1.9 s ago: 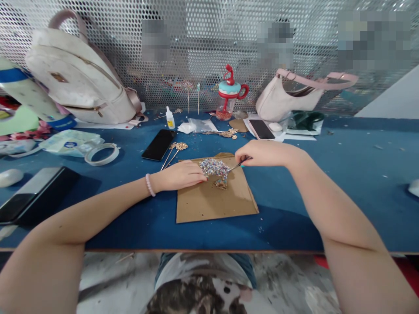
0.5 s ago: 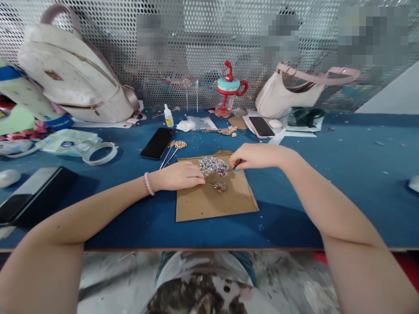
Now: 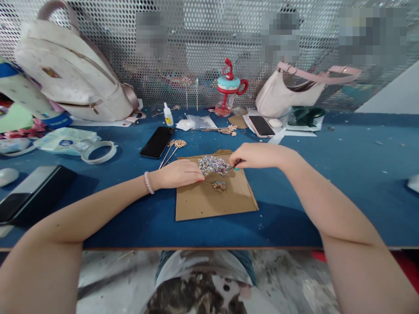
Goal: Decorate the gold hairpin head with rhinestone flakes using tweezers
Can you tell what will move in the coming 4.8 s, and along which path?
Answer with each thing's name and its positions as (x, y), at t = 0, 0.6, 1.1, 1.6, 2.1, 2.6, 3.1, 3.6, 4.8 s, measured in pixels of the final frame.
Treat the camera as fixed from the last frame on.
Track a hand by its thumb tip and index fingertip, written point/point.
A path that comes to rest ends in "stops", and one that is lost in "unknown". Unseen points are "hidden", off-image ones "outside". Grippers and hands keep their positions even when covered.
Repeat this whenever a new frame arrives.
metal tweezers: (233, 167) (233, 166) (233, 165) (233, 165) (232, 165) (220, 143) (220, 145) (216, 147) (214, 160)
left hand: (199, 184)/(204, 179) (197, 176)/(199, 170) (196, 175)/(198, 171) (195, 173)/(199, 169) (197, 171)/(200, 167) (192, 147)/(197, 146) (200, 159)/(201, 159) (198, 174)/(198, 166) (202, 167)/(201, 162)
right hand: (240, 165)/(237, 171) (240, 164)/(237, 169) (240, 164)/(238, 169) (238, 165)/(236, 169) (239, 165)/(237, 169) (215, 144)/(211, 146) (216, 144)/(210, 145) (212, 148)/(208, 150) (214, 161)/(207, 166)

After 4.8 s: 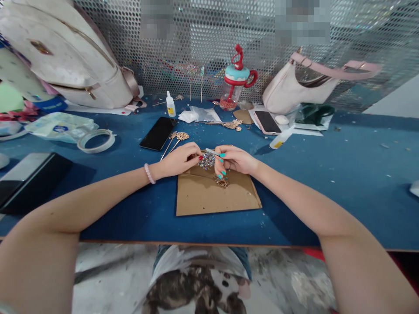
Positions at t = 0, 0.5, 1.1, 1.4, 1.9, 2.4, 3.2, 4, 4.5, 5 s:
metal tweezers: (218, 154) (221, 161) (220, 159) (215, 154) (233, 154) (218, 156) (212, 163) (210, 157) (239, 142) (227, 140)
left hand: (204, 161)/(203, 156) (204, 162)/(203, 157) (204, 162)/(204, 157) (204, 163)/(204, 157) (205, 163)/(204, 158) (205, 163)/(204, 158) (204, 150)/(204, 148) (191, 136)/(205, 140) (211, 149)/(212, 144) (219, 146)/(218, 145)
right hand: (218, 156)/(211, 161) (224, 162)/(216, 168) (220, 157)/(213, 164) (216, 154)/(209, 160) (236, 152)/(230, 160) (221, 157)/(216, 163) (212, 164)/(208, 170) (209, 157)/(207, 164) (234, 139)/(228, 137) (219, 141)/(214, 139)

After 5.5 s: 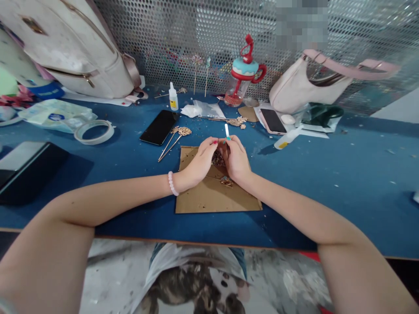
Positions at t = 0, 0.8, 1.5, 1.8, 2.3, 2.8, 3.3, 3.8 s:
metal tweezers: (228, 138) (230, 149) (241, 138) (229, 136) (229, 134) (233, 135) (234, 135) (227, 133)
left hand: (221, 143)/(220, 139) (216, 140)/(217, 137) (211, 153)/(213, 145) (212, 154)/(214, 145) (212, 154)/(213, 146) (223, 169)/(221, 149) (221, 163)/(221, 149) (219, 153)/(217, 146)
right hand: (225, 135)/(219, 134) (230, 148)/(224, 156) (238, 130)/(230, 135) (226, 130)/(220, 132) (225, 128)/(218, 129) (229, 128)/(222, 130) (231, 130)/(223, 131) (225, 128)/(219, 130)

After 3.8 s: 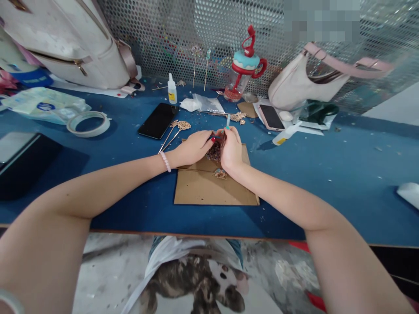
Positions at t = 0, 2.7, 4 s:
metal tweezers: (228, 127) (245, 126) (235, 155)
right hand: (226, 123)/(219, 124) (252, 124)/(245, 130) (223, 181)/(231, 174)

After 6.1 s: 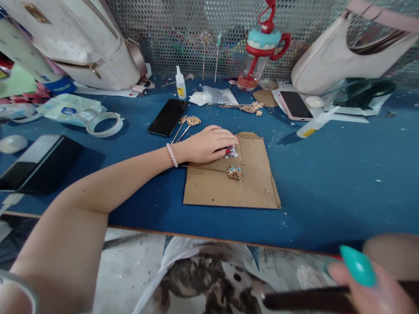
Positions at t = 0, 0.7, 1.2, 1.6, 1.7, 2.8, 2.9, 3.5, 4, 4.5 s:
metal tweezers: hidden (251, 142) (250, 124) (249, 125) (248, 125) (248, 128) stops
gold hairpin with rhinestone-decorated head: (228, 172) (228, 172) (228, 172) (228, 172) (228, 172) (228, 172) (228, 172) (228, 172) (228, 170) (221, 164)
left hand: (227, 150)/(239, 146) (228, 151)/(239, 145) (227, 158)/(240, 159) (225, 160)/(239, 162) (225, 162)/(237, 165) (222, 145)/(227, 134) (221, 144)/(225, 135) (221, 150)/(217, 145) (209, 164)/(205, 167) (195, 160)/(195, 162)

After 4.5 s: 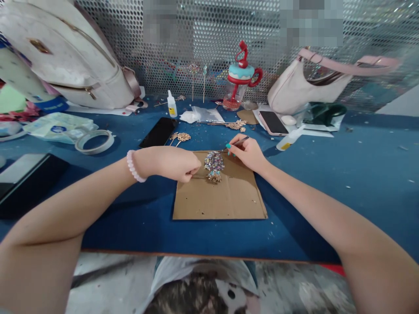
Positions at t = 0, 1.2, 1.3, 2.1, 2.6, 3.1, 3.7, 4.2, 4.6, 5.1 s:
metal tweezers: (236, 144) (230, 146) (230, 146) (247, 169) (247, 199) (248, 200) (249, 199) (250, 198) (248, 196) (247, 178)
pile of rhinestone flakes: (214, 161) (214, 161) (214, 161) (219, 185) stops
gold hairpin with rhinestone-decorated head: (210, 177) (207, 179) (206, 179) (208, 206) stops
brown cardboard sheet: (219, 185) (219, 185) (219, 185) (222, 217) stops
left hand: (185, 174)/(185, 176) (184, 174)/(184, 177) (184, 174)/(184, 178) (183, 199)/(184, 205) stops
right hand: (225, 145)/(225, 146) (225, 145)/(223, 144) (225, 146)/(223, 146) (241, 170)/(231, 170) (240, 208)/(241, 207) (241, 209)/(243, 209) (242, 206)/(243, 206) (241, 206)/(243, 207) (241, 203)/(243, 204) (239, 182)/(241, 183)

